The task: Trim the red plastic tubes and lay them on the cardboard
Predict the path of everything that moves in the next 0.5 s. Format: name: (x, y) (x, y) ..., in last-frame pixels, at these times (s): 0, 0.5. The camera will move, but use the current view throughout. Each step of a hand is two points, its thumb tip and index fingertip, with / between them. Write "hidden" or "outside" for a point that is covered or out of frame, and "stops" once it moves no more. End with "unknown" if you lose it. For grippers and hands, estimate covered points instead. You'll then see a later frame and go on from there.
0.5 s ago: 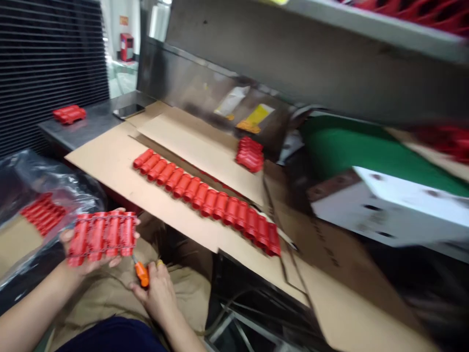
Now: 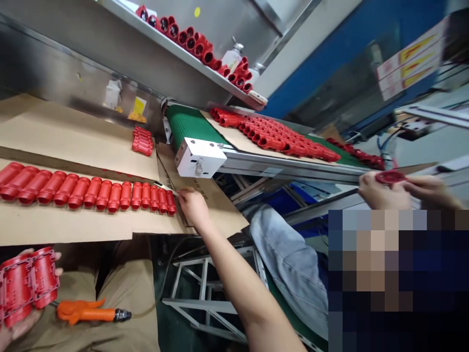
metal trimming knife: (169, 190) (189, 194)
right hand: (178, 196)/(176, 197) (185, 203)/(190, 203)

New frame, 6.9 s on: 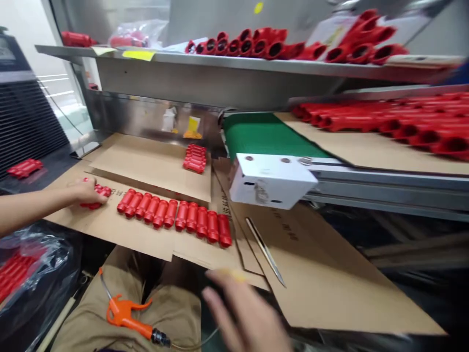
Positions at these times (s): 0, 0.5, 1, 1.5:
left hand: (107, 198)/(93, 187) (88, 192)/(81, 172) (85, 186)/(86, 179) (108, 204)/(94, 185)
right hand: (205, 290)/(201, 268) (131, 342)/(134, 309) (128, 341)/(126, 303) (131, 337)/(125, 305)

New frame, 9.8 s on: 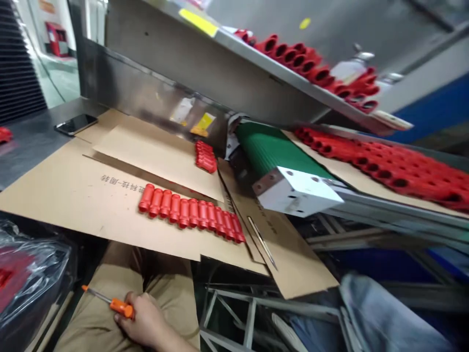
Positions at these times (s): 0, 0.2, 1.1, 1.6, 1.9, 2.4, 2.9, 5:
orange air blow gun: (122, 308) (124, 308) (131, 313) (128, 307) (128, 308) (128, 307) (141, 306) (146, 339)
bunch of red plastic tubes: (161, 202) (161, 202) (159, 204) (161, 202) (166, 204) (165, 206) (157, 209) (22, 328)
right hand: (117, 320)/(124, 310) (123, 325)/(127, 315) (134, 332)/(134, 315) (128, 324)/(131, 310) (128, 324)/(130, 310) (128, 324)/(130, 313) (139, 321)/(140, 311) outside

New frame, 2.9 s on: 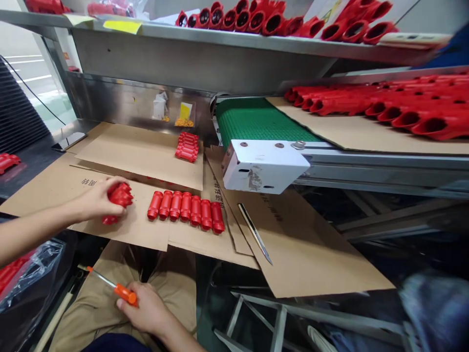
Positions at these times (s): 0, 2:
orange air blow gun: (125, 294) (105, 314)
bunch of red plastic tubes: (118, 200) (7, 286)
left hand: (124, 213)/(127, 188) outside/(36, 251)
right hand: (120, 307)/(126, 300) (89, 326)/(109, 326)

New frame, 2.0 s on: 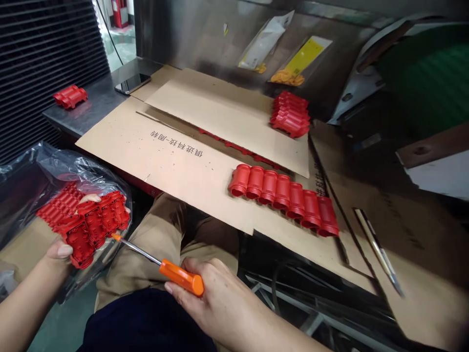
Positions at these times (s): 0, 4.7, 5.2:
orange air blow gun: (180, 277) (158, 253) (191, 270)
left hand: (73, 234)/(108, 197) (280, 218)/(298, 171) (288, 212)/(298, 183)
right hand: (167, 283)/(183, 288) (156, 259)/(167, 261) (212, 260)/(224, 298)

